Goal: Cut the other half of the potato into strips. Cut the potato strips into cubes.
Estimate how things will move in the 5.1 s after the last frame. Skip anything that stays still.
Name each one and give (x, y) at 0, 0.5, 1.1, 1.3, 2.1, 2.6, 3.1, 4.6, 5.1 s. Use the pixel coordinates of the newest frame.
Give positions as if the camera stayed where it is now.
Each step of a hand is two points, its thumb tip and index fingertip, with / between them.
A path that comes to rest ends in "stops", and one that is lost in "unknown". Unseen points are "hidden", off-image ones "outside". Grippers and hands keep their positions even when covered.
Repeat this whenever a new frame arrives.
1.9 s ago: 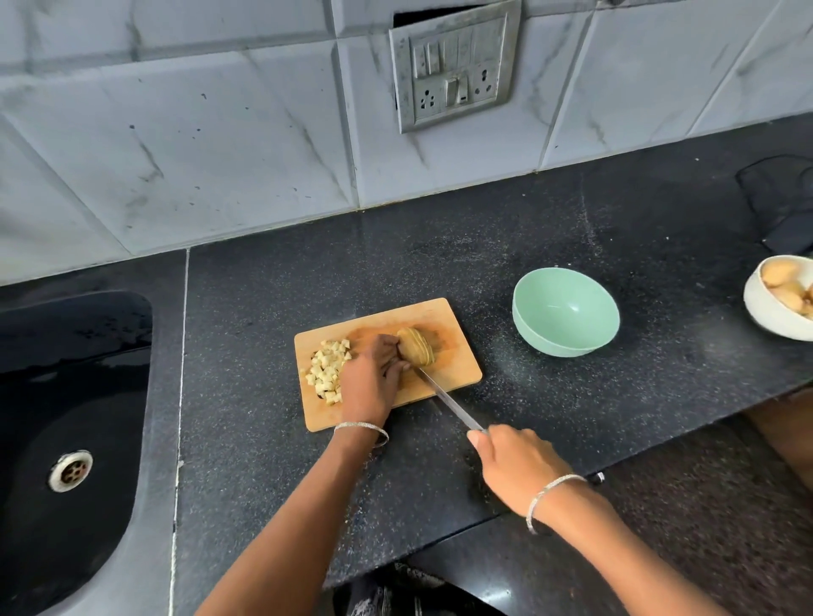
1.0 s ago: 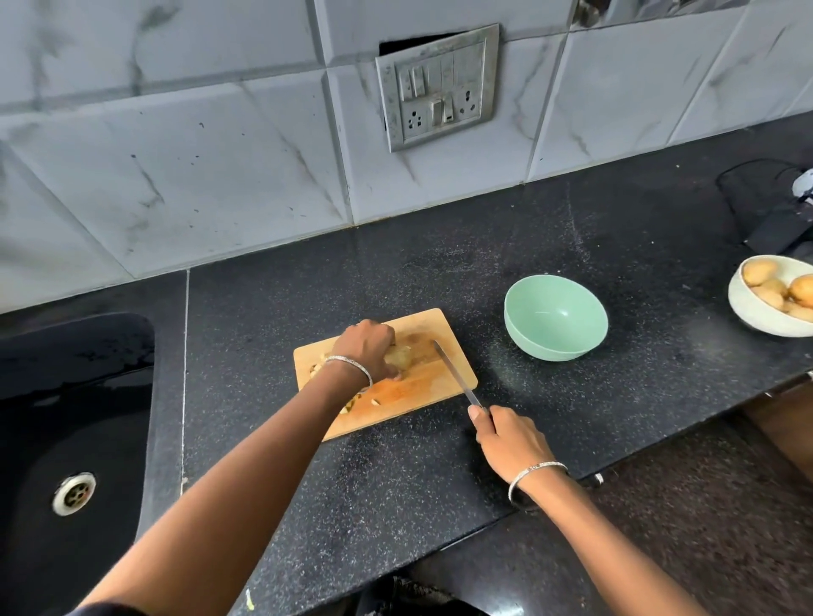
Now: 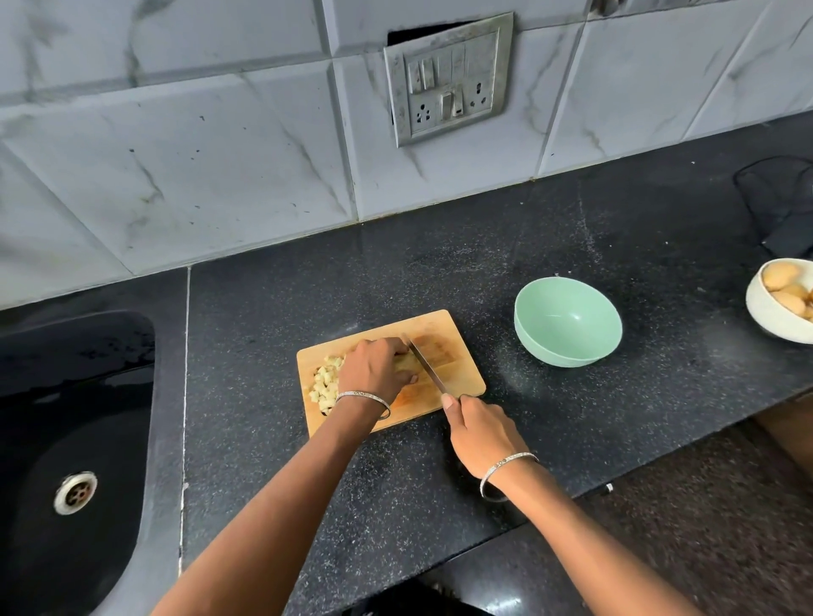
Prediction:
steel kitchen knife: (436, 380) (430, 377) (431, 381) (431, 384) (447, 406) (495, 393) (474, 385) (431, 383) (431, 389)
left hand: (416, 372)/(406, 346) (416, 371)/(406, 350) (414, 376)/(417, 337) (411, 376)/(428, 353) (414, 375)/(426, 358) (424, 384)/(422, 343) (425, 364)/(413, 350) (412, 374)/(402, 358) (412, 375)/(401, 357)
right hand: (448, 392)/(457, 420) (439, 392)/(446, 413) (437, 391)/(445, 411) (437, 393)/(447, 411) (452, 418)/(465, 433) (510, 406)/(523, 443) (485, 399)/(495, 434) (434, 395)/(446, 412) (435, 403)/(446, 422)

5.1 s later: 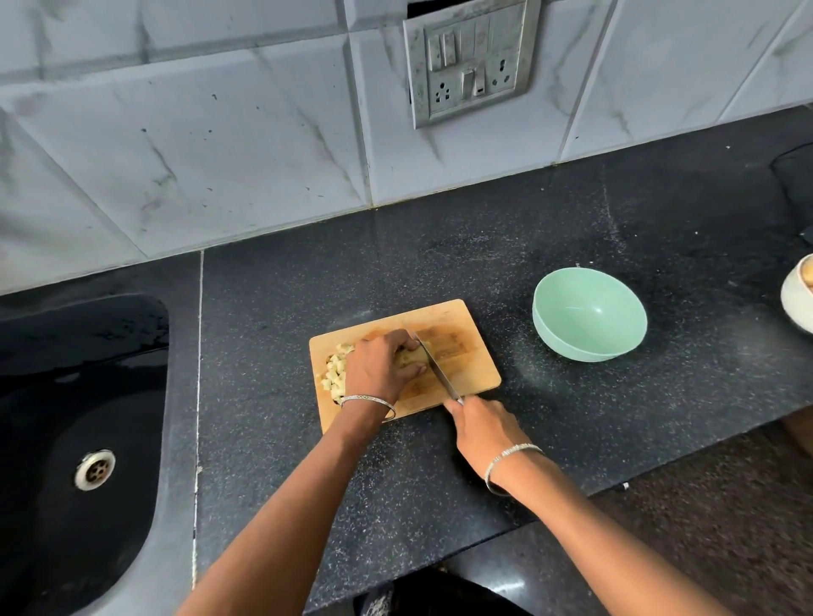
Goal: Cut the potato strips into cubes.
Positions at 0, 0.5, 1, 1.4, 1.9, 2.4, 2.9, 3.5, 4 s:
steel kitchen knife: (445, 381) (444, 383) (463, 410) (467, 402) (444, 377) (423, 358) (429, 369) (447, 398) (441, 390)
right hand: (449, 395)/(460, 414) (447, 394)/(458, 407) (476, 431)/(489, 445) (486, 419)/(501, 439) (455, 390)/(470, 411) (428, 370)/(438, 384) (433, 380)/(444, 395) (453, 412)/(468, 425) (446, 403)/(462, 417)

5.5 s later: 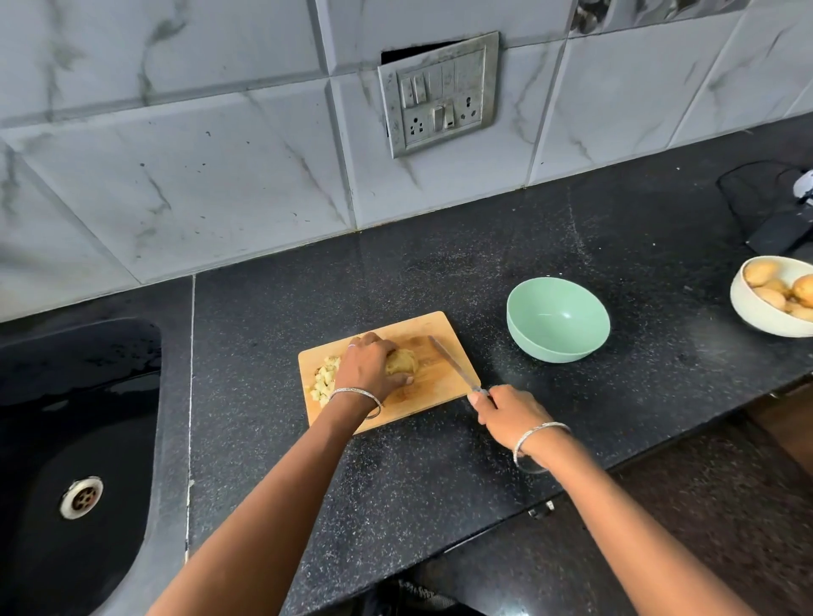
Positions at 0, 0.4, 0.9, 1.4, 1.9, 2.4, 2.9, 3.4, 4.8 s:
steel kitchen knife: (465, 377) (441, 379) (440, 382) (432, 368) (417, 371) (420, 383) (417, 387) (418, 389) (417, 381)
left hand: (412, 377)/(396, 347) (415, 368)/(401, 337) (416, 368)/(409, 333) (412, 376)/(393, 339) (404, 371)/(395, 354) (403, 371)/(395, 355) (403, 372)/(394, 354) (403, 373)/(395, 348) (403, 376)/(388, 356)
right hand: (473, 388)/(483, 413) (449, 396)/(460, 412) (442, 400)/(453, 417) (439, 386)/(450, 413) (425, 389)/(435, 415) (424, 398)/(436, 413) (418, 399)/(431, 410) (417, 399)/(432, 412) (424, 396)/(434, 420)

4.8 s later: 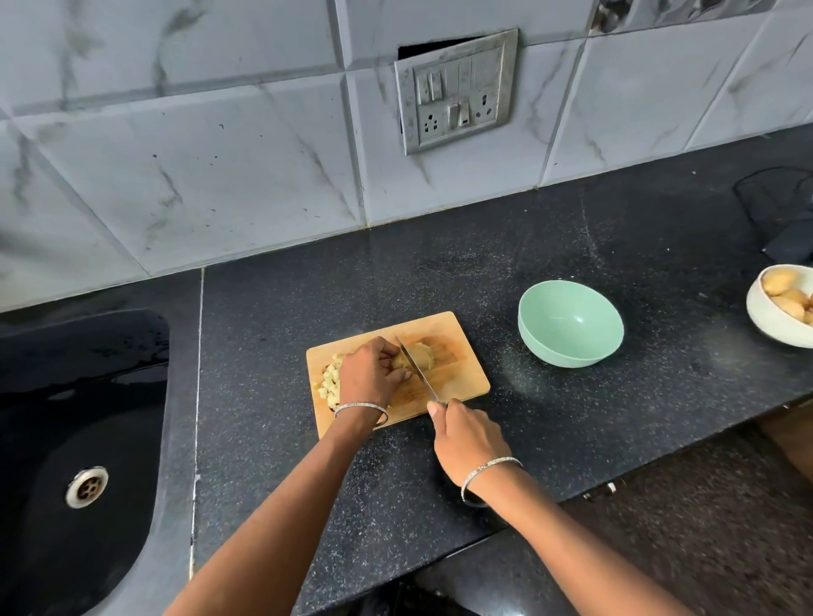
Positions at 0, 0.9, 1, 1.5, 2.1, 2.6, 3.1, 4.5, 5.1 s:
steel kitchen knife: (427, 382) (419, 382) (412, 372) (426, 398) (421, 387) (422, 387) (450, 404) (437, 374) (424, 374)
left hand: (411, 376)/(397, 355) (406, 374)/(396, 359) (407, 374)/(397, 359) (408, 375)/(399, 356) (397, 373)/(409, 344) (401, 371)/(413, 363) (401, 372)/(411, 357) (415, 368)/(405, 337) (404, 374)/(395, 357)
right hand: (433, 398)/(443, 422) (419, 392)/(431, 405) (415, 386)/(424, 400) (428, 410)/(441, 422) (421, 394)/(434, 406) (423, 395)/(435, 409) (465, 427)/(480, 451) (443, 392)/(452, 417) (432, 393)/(440, 418)

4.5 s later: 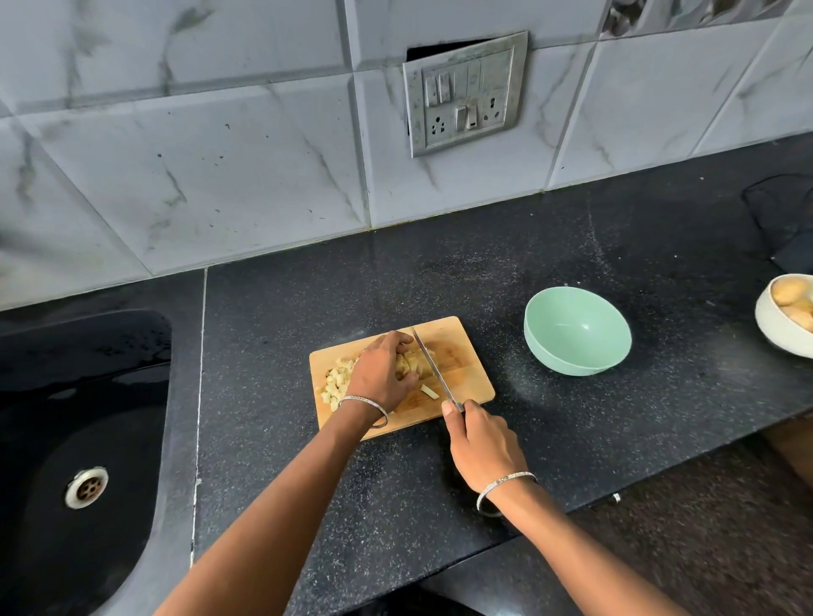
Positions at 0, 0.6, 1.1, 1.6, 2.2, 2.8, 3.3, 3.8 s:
steel kitchen knife: (442, 381) (429, 381) (420, 387) (415, 379) (413, 389) (422, 404) (422, 387) (455, 368)
left hand: (419, 374)/(409, 342) (408, 379)/(399, 362) (403, 381)/(400, 368) (401, 377)/(401, 367) (395, 373)/(399, 364) (399, 377)/(400, 366) (399, 381)/(396, 366) (408, 385)/(397, 354)
right hand: (447, 399)/(456, 424) (437, 400)/(445, 425) (427, 408)/(436, 427) (417, 394)/(424, 416) (416, 399)/(423, 417) (426, 419)/(435, 435) (431, 406)/(439, 428) (459, 385)/(465, 406)

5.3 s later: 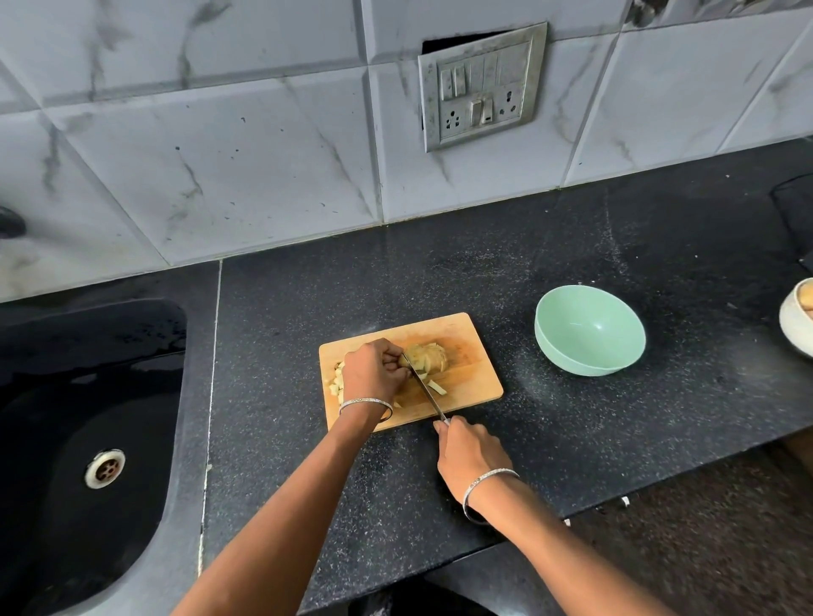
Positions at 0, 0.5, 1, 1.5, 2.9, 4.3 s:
steel kitchen knife: (433, 400) (430, 401) (423, 394) (412, 389) (421, 401) (425, 423)
left hand: (406, 374)/(404, 357) (394, 373)/(394, 360) (397, 378)/(398, 367) (392, 377)/(399, 371) (388, 383)/(386, 369) (373, 369)/(385, 367)
right hand: (440, 416)/(449, 428) (438, 421)/(447, 443) (431, 412)/(441, 437) (418, 409)/(428, 424) (432, 422)/(440, 446) (436, 438)/(449, 451)

